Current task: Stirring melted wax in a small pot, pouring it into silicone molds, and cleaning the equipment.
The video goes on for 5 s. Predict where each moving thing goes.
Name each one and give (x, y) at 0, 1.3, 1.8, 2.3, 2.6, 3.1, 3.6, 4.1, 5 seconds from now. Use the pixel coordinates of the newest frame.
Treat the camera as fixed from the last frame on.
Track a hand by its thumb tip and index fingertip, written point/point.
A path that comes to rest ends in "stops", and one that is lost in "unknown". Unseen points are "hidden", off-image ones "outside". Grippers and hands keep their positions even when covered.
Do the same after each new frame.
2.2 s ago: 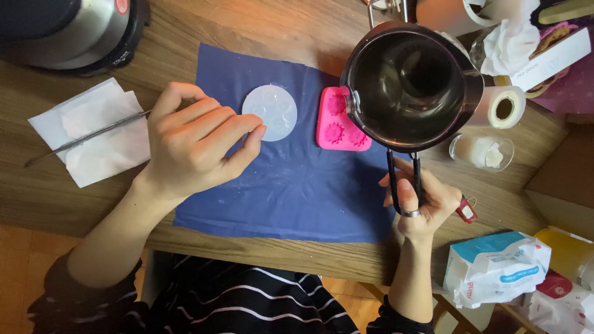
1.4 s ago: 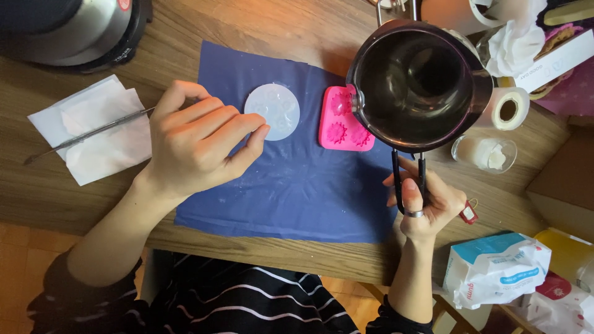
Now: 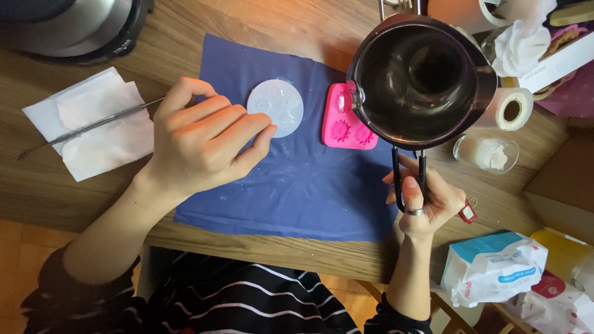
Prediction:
small steel melting pot with black handle: (420, 83) (432, 84) (424, 85) (422, 85) (422, 85) (480, 79) (479, 85) (488, 84) (468, 83)
left hand: (268, 114)/(253, 130) (280, 120)/(267, 131) (279, 122)/(266, 133) (280, 123)/(267, 134) (281, 122)/(267, 134) (302, 143)/(291, 135) (321, 168)/(311, 142) (316, 159)/(309, 132) (329, 148)/(318, 109)
right hand: (410, 176)/(401, 158) (419, 183)/(407, 161) (414, 182)/(403, 161) (412, 181)/(403, 161) (414, 181)/(402, 161) (444, 188)/(433, 159) (447, 194)/(436, 167) (454, 194)/(441, 164) (442, 190)/(429, 166)

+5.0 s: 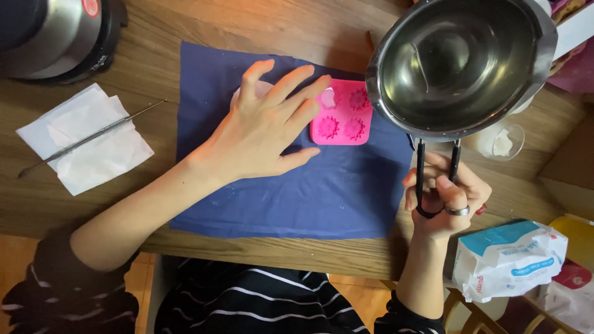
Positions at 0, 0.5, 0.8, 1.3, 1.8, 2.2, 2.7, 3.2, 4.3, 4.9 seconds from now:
left hand: (317, 146)/(303, 107) (323, 140)/(316, 98) (312, 132)/(305, 98) (312, 131)/(308, 103) (307, 131)/(311, 99) (317, 136)/(305, 100) (321, 112)/(326, 89) (322, 106)/(327, 86) (323, 111)/(349, 81) (320, 105)/(341, 89)

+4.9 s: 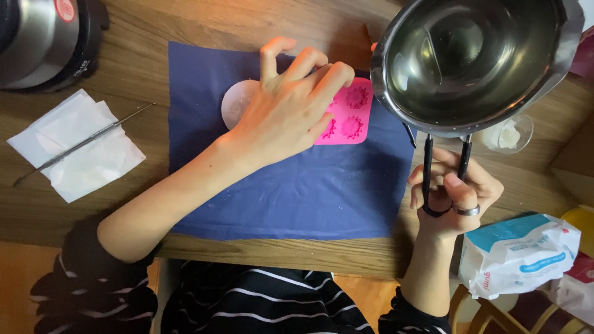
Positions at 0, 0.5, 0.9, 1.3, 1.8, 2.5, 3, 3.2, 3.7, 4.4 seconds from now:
left hand: (315, 101)/(335, 85) (322, 104)/(344, 70) (318, 103)/(337, 79) (316, 114)/(335, 63) (308, 103)/(329, 68) (311, 104)/(329, 56) (325, 109)/(342, 49) (320, 101)/(349, 61) (317, 113)/(351, 62) (328, 106)/(349, 61)

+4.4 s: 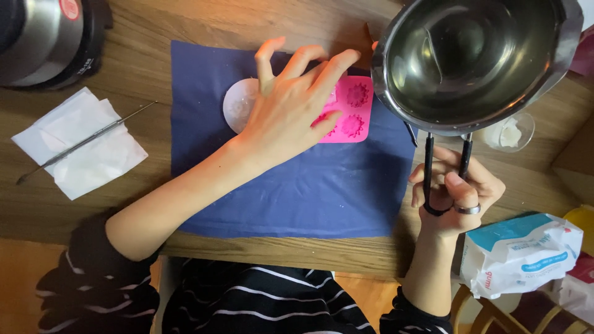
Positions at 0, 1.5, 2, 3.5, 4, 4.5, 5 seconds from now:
small steel melting pot with black handle: (475, 60) (459, 57) (446, 63) (430, 70) (426, 72) (427, 71) (433, 67)
left hand: (329, 105)/(349, 61) (316, 114)/(297, 77) (316, 116)/(302, 79) (316, 113)/(299, 76) stops

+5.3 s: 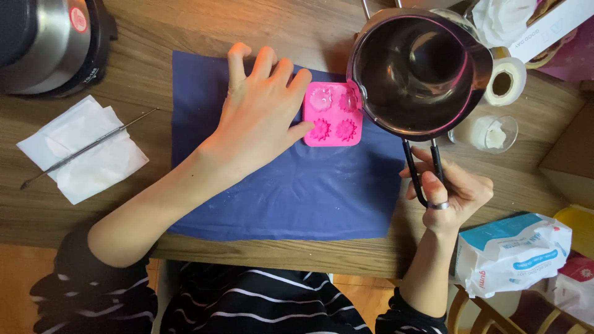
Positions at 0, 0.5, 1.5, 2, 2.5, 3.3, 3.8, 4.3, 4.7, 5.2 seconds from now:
small steel melting pot with black handle: (419, 74) (416, 75) (413, 77) (414, 78) (413, 79) (417, 76) (418, 74) (514, 71) (529, 72) (515, 74)
left hand: (310, 118)/(291, 87) (310, 121)/(290, 88) (310, 121)/(290, 87) (311, 120)/(289, 88) (312, 121)/(288, 87) (311, 120)/(289, 88) (311, 121)/(288, 89) (319, 118)/(325, 85) (339, 123)/(340, 86) (341, 116)/(341, 90)
right hand: (431, 170)/(415, 151) (428, 170)/(414, 152) (426, 172)/(413, 152) (428, 173)/(414, 155) (426, 173)/(415, 155) (429, 171)/(414, 155) (428, 170)/(414, 154) (501, 189)/(473, 164) (511, 191)/(480, 176) (502, 192)/(481, 167)

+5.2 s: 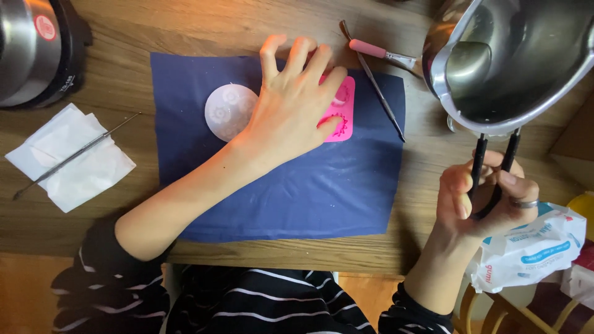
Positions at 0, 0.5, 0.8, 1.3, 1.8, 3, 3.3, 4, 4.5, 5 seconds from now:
small steel melting pot with black handle: (513, 54) (507, 53) (506, 52) (507, 56) (509, 56) (516, 61) (513, 61) (507, 63) (499, 62) (446, 59)
left hand: (330, 109)/(326, 82) (331, 106)/(328, 81) (332, 104)/(329, 81) (330, 108)/(333, 75) (334, 113)/(329, 80) (316, 131)/(320, 150) (315, 132)/(318, 153) (338, 97)/(315, 120) (336, 100)/(329, 122) (357, 111)/(360, 127)
right hand: (503, 183)/(478, 156) (497, 182)/(473, 152) (496, 181)/(473, 152) (498, 184)/(474, 156) (500, 185)/(479, 154) (504, 184)/(478, 152) (503, 183)/(475, 154) (497, 186)/(474, 159) (490, 188)/(460, 165) (456, 188)/(425, 168)

